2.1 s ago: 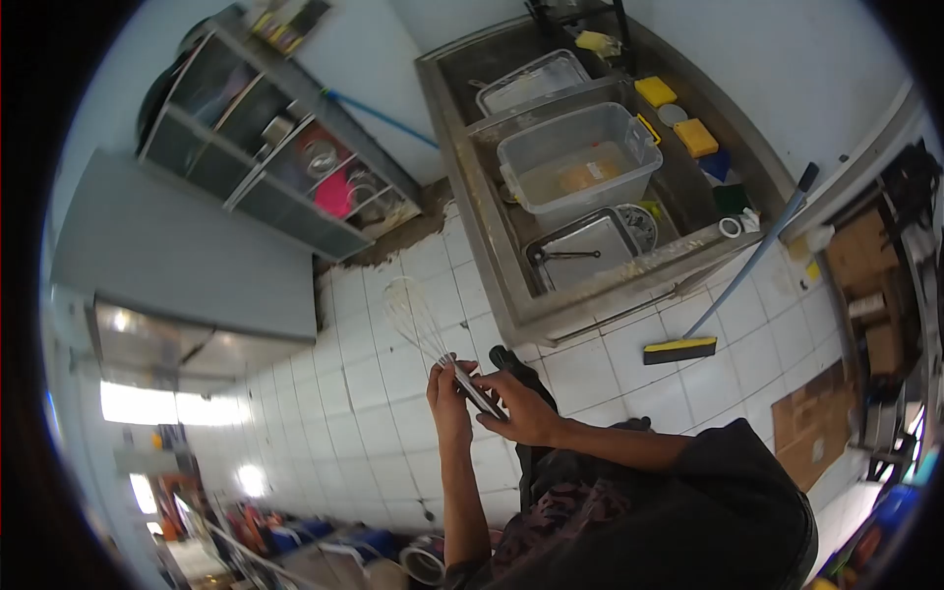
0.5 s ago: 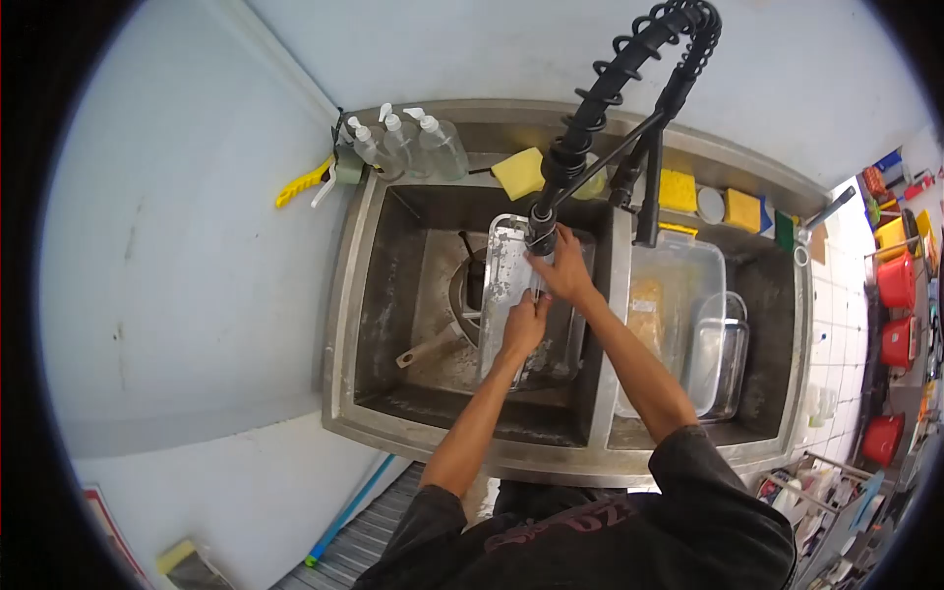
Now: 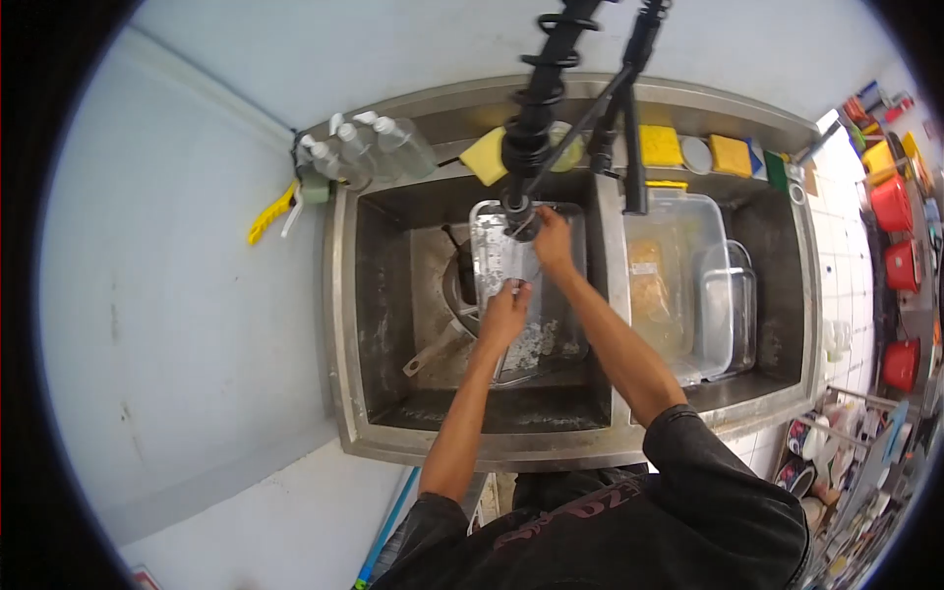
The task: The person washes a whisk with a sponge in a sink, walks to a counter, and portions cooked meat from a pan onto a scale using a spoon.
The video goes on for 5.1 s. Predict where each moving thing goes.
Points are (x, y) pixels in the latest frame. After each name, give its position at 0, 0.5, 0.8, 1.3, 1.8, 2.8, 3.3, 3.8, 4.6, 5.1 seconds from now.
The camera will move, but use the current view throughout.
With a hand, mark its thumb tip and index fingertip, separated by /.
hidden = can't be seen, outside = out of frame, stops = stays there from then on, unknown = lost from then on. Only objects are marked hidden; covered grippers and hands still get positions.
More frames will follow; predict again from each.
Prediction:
metal wire whisk: (519, 274) (502, 262) (507, 231) (548, 295) (537, 292) (489, 287) (515, 290) (510, 298) (513, 291) (517, 290)
pale yellow sponge: (485, 156) (485, 156) (485, 156) (485, 156) (485, 156) (505, 216) (517, 262) (520, 273) (537, 257) (541, 263)
left hand: (525, 285)/(519, 292) (501, 251)/(511, 271) (490, 199)/(512, 204) (504, 223)/(516, 218) (498, 217)/(513, 213) (499, 285)/(483, 274) (520, 285)/(521, 294) (515, 297)/(517, 299) (523, 287)/(515, 310) (518, 285)/(512, 311)
right hand: (530, 216)/(530, 211) (510, 241)/(521, 214) (518, 276)/(529, 261) (568, 337)/(575, 323) (555, 331)/(552, 336) (501, 210)/(506, 199) (519, 252)/(543, 234) (520, 266)/(521, 275) (543, 234)/(530, 236) (546, 251)/(532, 253)

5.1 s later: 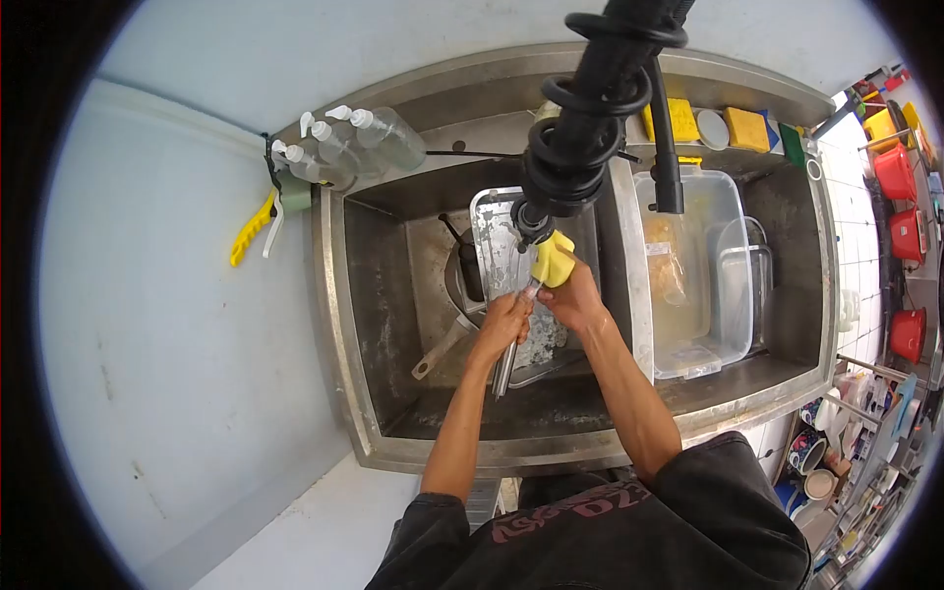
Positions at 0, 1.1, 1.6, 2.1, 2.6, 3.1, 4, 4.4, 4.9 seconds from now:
pale yellow sponge: (553, 258) (571, 255) (566, 256) (565, 254) (570, 264) (574, 258) (556, 270) (549, 260) (570, 247)
left hand: (530, 286)/(525, 315) (545, 290)/(538, 316) (545, 286)/(541, 314) (542, 297)/(531, 322) (545, 299)/(535, 321) (544, 307)/(534, 326) (517, 310)/(511, 316) (532, 287)/(525, 292) (536, 292)/(523, 302)
right hand: (558, 246)/(543, 248) (576, 241)/(557, 241) (574, 245)/(556, 242) (563, 240)/(550, 241) (573, 245)/(556, 247) (573, 242)/(559, 244) (546, 259)/(538, 265) (550, 241)/(538, 242) (570, 228)/(556, 230)

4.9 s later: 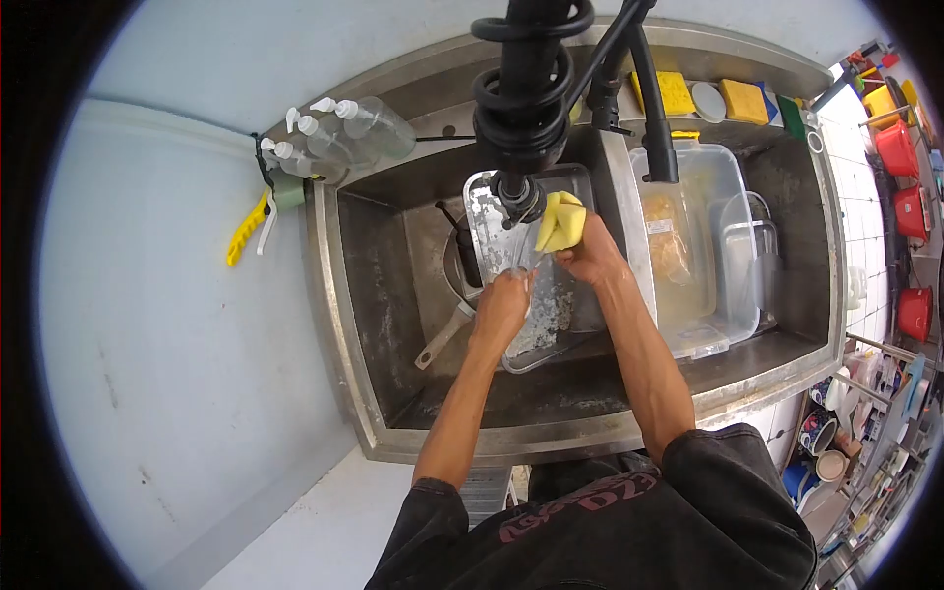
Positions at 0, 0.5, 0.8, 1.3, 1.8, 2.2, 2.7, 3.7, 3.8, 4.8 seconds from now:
metal wire whisk: (527, 267) (522, 266) (505, 262) (505, 256) (509, 272) (506, 270) (506, 237) (529, 253) (533, 254) (512, 292)
pale yellow sponge: (561, 223) (551, 234) (531, 254) (532, 253) (533, 255) (531, 262) (560, 256) (584, 217) (566, 232) (549, 262)
left hand: (533, 274)/(521, 285) (527, 273)/(520, 280) (520, 275)/(517, 283) (517, 272)/(513, 278) (522, 279)/(517, 289) (522, 278)/(514, 286) (525, 252)/(512, 247) (521, 224)/(543, 218) (525, 224)/(546, 224) (536, 294)/(530, 270)
right hand: (565, 206)/(550, 209) (565, 215)/(545, 223) (537, 241)/(524, 249) (543, 237)/(528, 247) (543, 243)/(528, 247) (545, 246)/(530, 252) (574, 246)/(562, 249) (586, 211)/(582, 201) (568, 224)/(558, 221) (543, 244)/(532, 248)

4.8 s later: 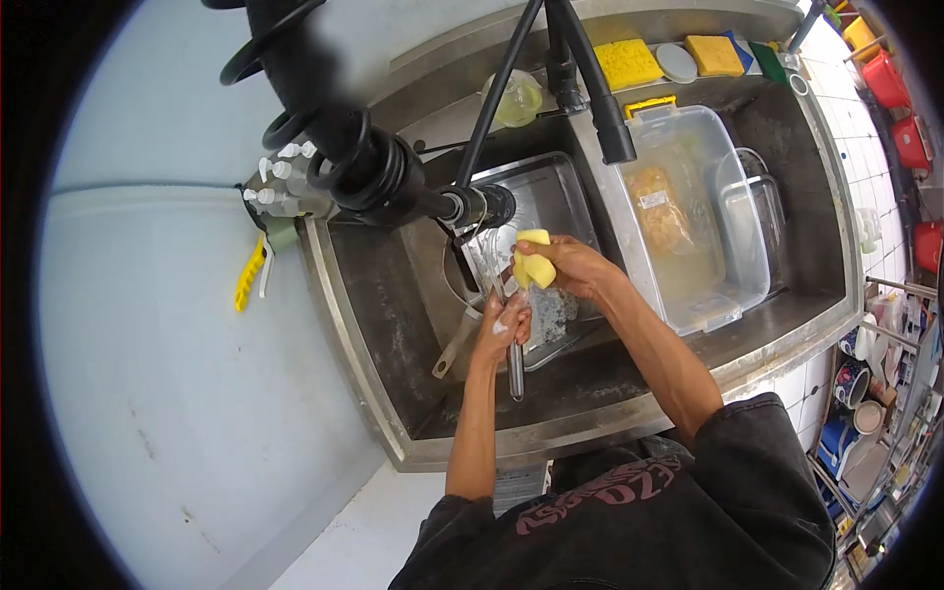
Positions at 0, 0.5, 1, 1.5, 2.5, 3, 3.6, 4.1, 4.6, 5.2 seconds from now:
metal wire whisk: (501, 295) (499, 301) (504, 285) (507, 279) (499, 283) (502, 281) (506, 279) (516, 275) stops
pale yellow sponge: (533, 260) (530, 230) (535, 205) (523, 239) (513, 250) (523, 241) (523, 251) (532, 202) (509, 197) (542, 195)
left hand: (525, 293)/(518, 269) (527, 298)/(523, 283) (532, 278)/(522, 264) (523, 273)/(527, 283) (510, 258)/(517, 269) (515, 251)/(519, 263) (514, 253)/(520, 260) (539, 269)/(540, 284) (546, 277)/(541, 294) (537, 264)/(536, 281)
right hand: (522, 243)/(514, 249) (517, 208)/(515, 222) (536, 200)/(544, 215) (522, 235)/(522, 237) (520, 238)/(507, 250) (525, 225)/(513, 234) (526, 238)/(514, 242) (529, 196)/(527, 207) (500, 207)/(520, 209) (553, 189)/(538, 196)

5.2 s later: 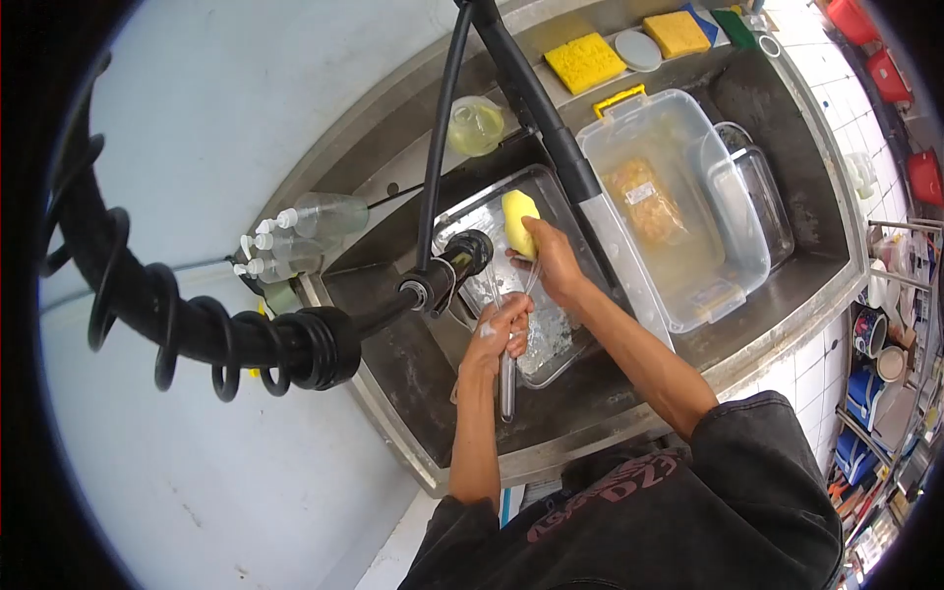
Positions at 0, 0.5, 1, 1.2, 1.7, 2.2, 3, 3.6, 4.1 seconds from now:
metal wire whisk: (510, 305) (495, 319) (496, 305) (502, 306) (512, 315) (510, 314) (498, 313) (530, 322) (518, 300)
pale yellow sponge: (519, 223) (499, 264) (500, 264) (504, 250) (499, 263) (495, 277) (532, 213) (546, 220) (577, 223)
left hand: (525, 296)/(527, 313) (519, 318)/(516, 333) (507, 285)/(508, 300) (515, 293)/(514, 309) (533, 314)/(531, 329) (533, 307)/(529, 325) (512, 303)/(517, 318) (549, 316)/(547, 329) (530, 298)/(506, 288)
right hand: (529, 216)/(516, 224) (503, 271)/(500, 249) (501, 241)/(496, 262) (504, 238)/(505, 254) (514, 262)/(505, 255) (513, 275)/(505, 265) (546, 195)/(540, 219) (559, 211)/(544, 230) (595, 192)/(578, 212)

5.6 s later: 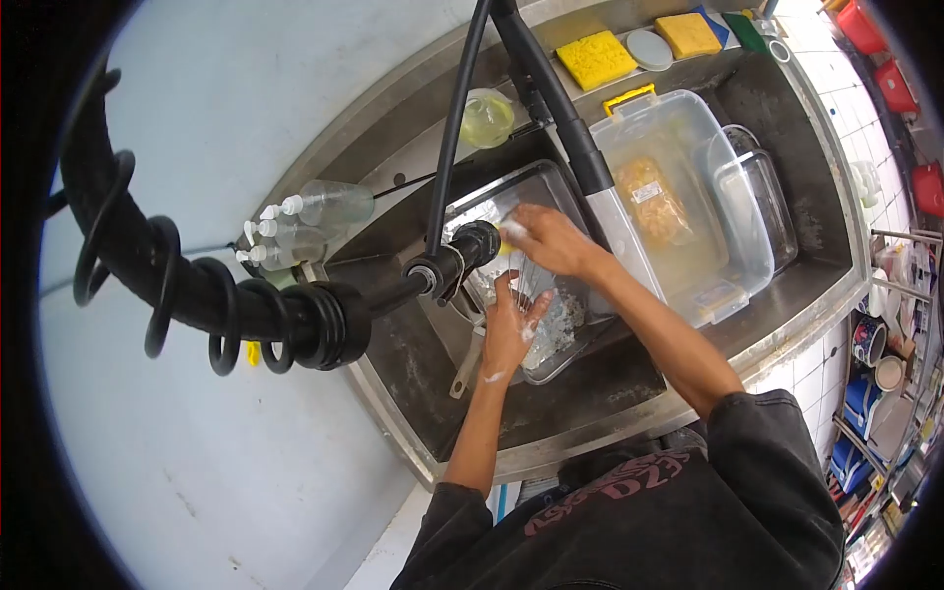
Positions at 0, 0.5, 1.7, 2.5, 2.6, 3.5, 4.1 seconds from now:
metal wire whisk: (516, 299) (511, 303) (503, 272) (484, 301) (487, 291) (548, 284) (561, 287)
pale yellow sponge: (506, 242) (495, 273) (519, 193) (493, 283) (559, 228) (666, 219) (666, 219)
left hand: (549, 295)/(516, 276) (533, 286)/(508, 274) (508, 256)/(508, 266) (475, 250)/(500, 249) (476, 246)/(495, 238) (494, 229)/(509, 230) (501, 228)/(505, 220)
right hand: (511, 234)/(515, 232) (509, 263)/(508, 247) (512, 187)/(492, 201) (510, 267)/(508, 253) (553, 232)/(555, 222) (558, 299)/(551, 271) (565, 297)/(571, 262)

